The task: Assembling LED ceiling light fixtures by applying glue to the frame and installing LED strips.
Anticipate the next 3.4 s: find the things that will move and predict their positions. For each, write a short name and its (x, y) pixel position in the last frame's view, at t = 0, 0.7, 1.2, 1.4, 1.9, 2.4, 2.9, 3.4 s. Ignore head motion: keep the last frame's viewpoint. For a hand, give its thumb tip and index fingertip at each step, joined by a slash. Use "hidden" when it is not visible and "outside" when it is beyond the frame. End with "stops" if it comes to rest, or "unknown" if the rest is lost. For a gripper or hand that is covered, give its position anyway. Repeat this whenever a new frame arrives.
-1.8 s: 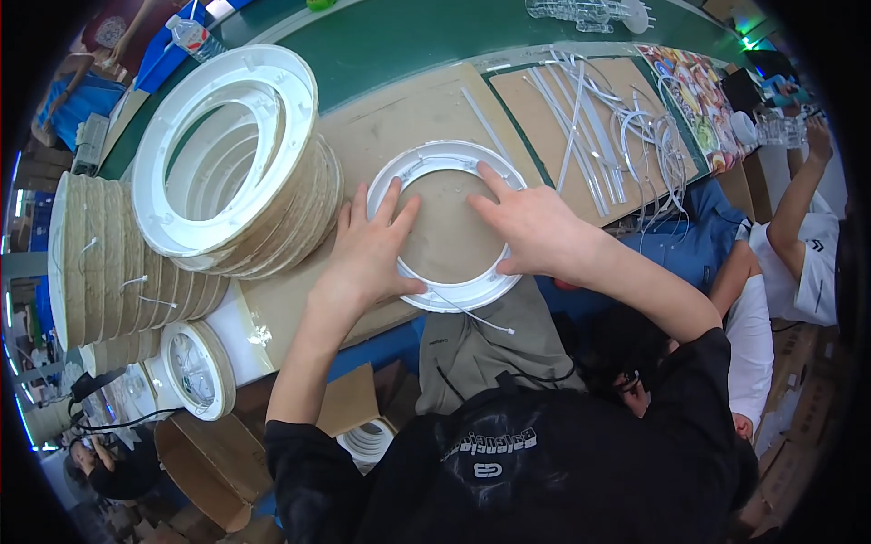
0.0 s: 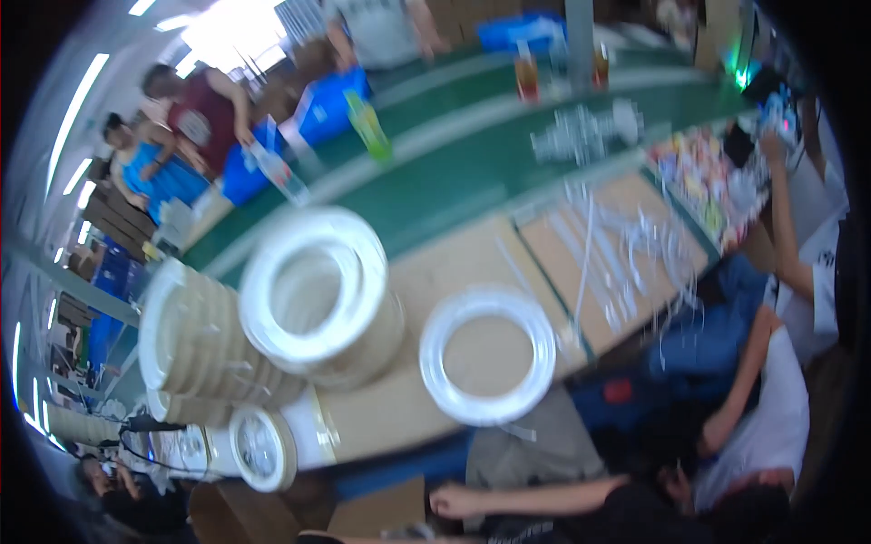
right hand: (436, 510)/(434, 510) (440, 478)/(435, 480) (439, 486)/(437, 487) (441, 483)/(439, 485) (442, 489)/(440, 489) (421, 502)/(420, 502) (410, 492)/(404, 491) (409, 487)/(404, 489)

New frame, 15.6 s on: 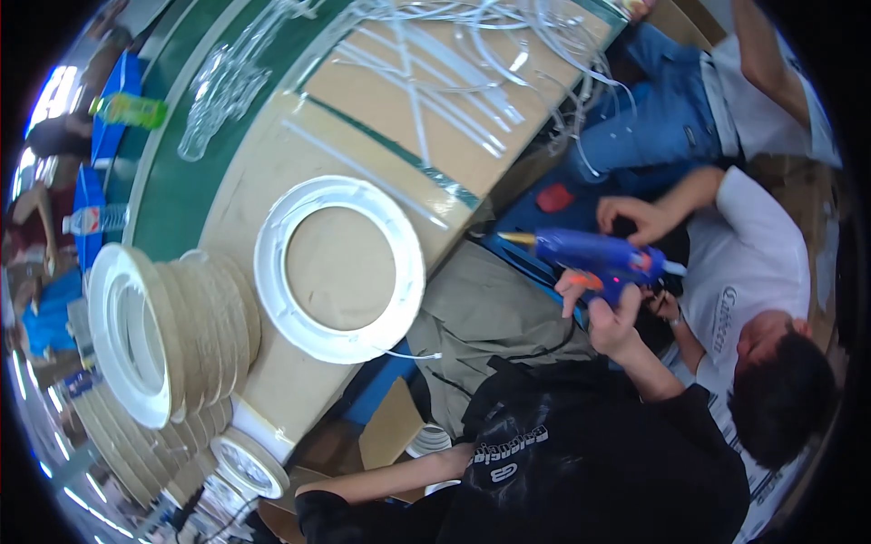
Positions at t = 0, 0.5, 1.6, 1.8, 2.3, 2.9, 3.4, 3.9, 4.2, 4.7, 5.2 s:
blue hot glue gun: (599, 258) (413, 223) (324, 209) (328, 207) (331, 204) (331, 205) (337, 204) (334, 207) (339, 208) (345, 271) (354, 265)
left hand: (487, 464)/(491, 461) (319, 388)/(305, 371) (325, 320)/(306, 295) (326, 320)/(307, 295) (326, 319)/(307, 295) (325, 318)/(306, 294) (320, 316)/(299, 293) (320, 315)/(297, 294) (320, 314)/(298, 294) (306, 320)/(273, 292) (302, 321)/(268, 293)
right hand: (595, 296)/(573, 266) (432, 271)/(407, 246) (339, 232)/(340, 224) (344, 231)/(345, 224) (347, 229)/(352, 221) (346, 229)/(354, 222) (353, 228)/(363, 224) (348, 230)/(360, 226) (354, 231)/(364, 227) (360, 290)/(356, 277) (372, 284)/(369, 274)

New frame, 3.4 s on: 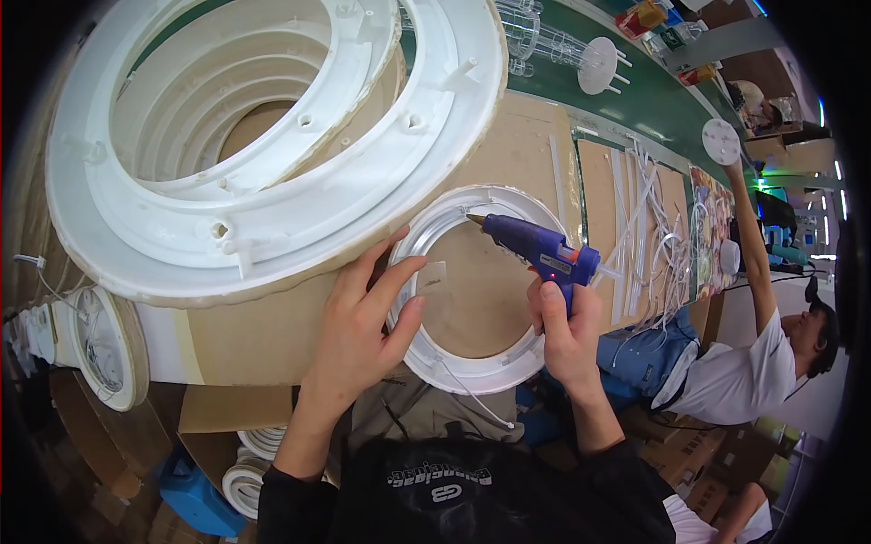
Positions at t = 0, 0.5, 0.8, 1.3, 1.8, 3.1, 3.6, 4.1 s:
blue hot glue gun: (542, 248) (539, 247) (539, 251) (501, 301) (495, 297) (530, 356) (521, 353) (524, 349)
left hand: (414, 302)/(420, 263) (415, 302)/(420, 261) (417, 301)/(421, 262) (390, 288)/(388, 226) (383, 285)/(389, 224) stops
right hand: (545, 282)/(531, 278) (542, 280)/(530, 277) (544, 286)/(530, 280) (513, 333)/(499, 312) (505, 330)/(494, 314) (543, 377)/(526, 363) (535, 376)/(523, 364) (539, 373)/(526, 356)

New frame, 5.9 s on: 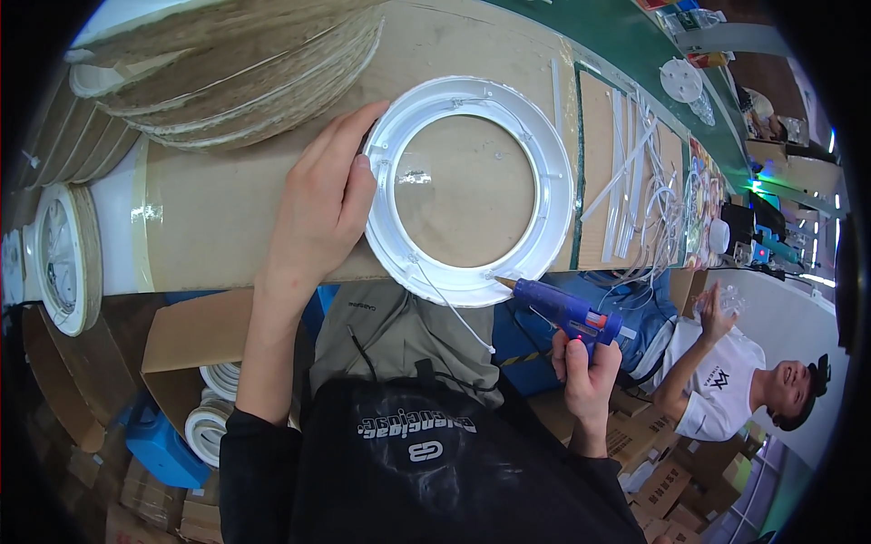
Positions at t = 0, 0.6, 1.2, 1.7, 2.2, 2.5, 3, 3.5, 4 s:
blue hot glue gun: (568, 311) (589, 309) (602, 256) (603, 257) (602, 261) (618, 227) (601, 176) stops
right hand: (572, 338)/(564, 325) (593, 334)/(580, 313) (607, 285)/(593, 285) (607, 286)/(594, 285) (606, 288)/(594, 282) (623, 254)/(605, 244) (606, 203)/(592, 196) (603, 200)/(589, 199) (607, 196)/(592, 193)

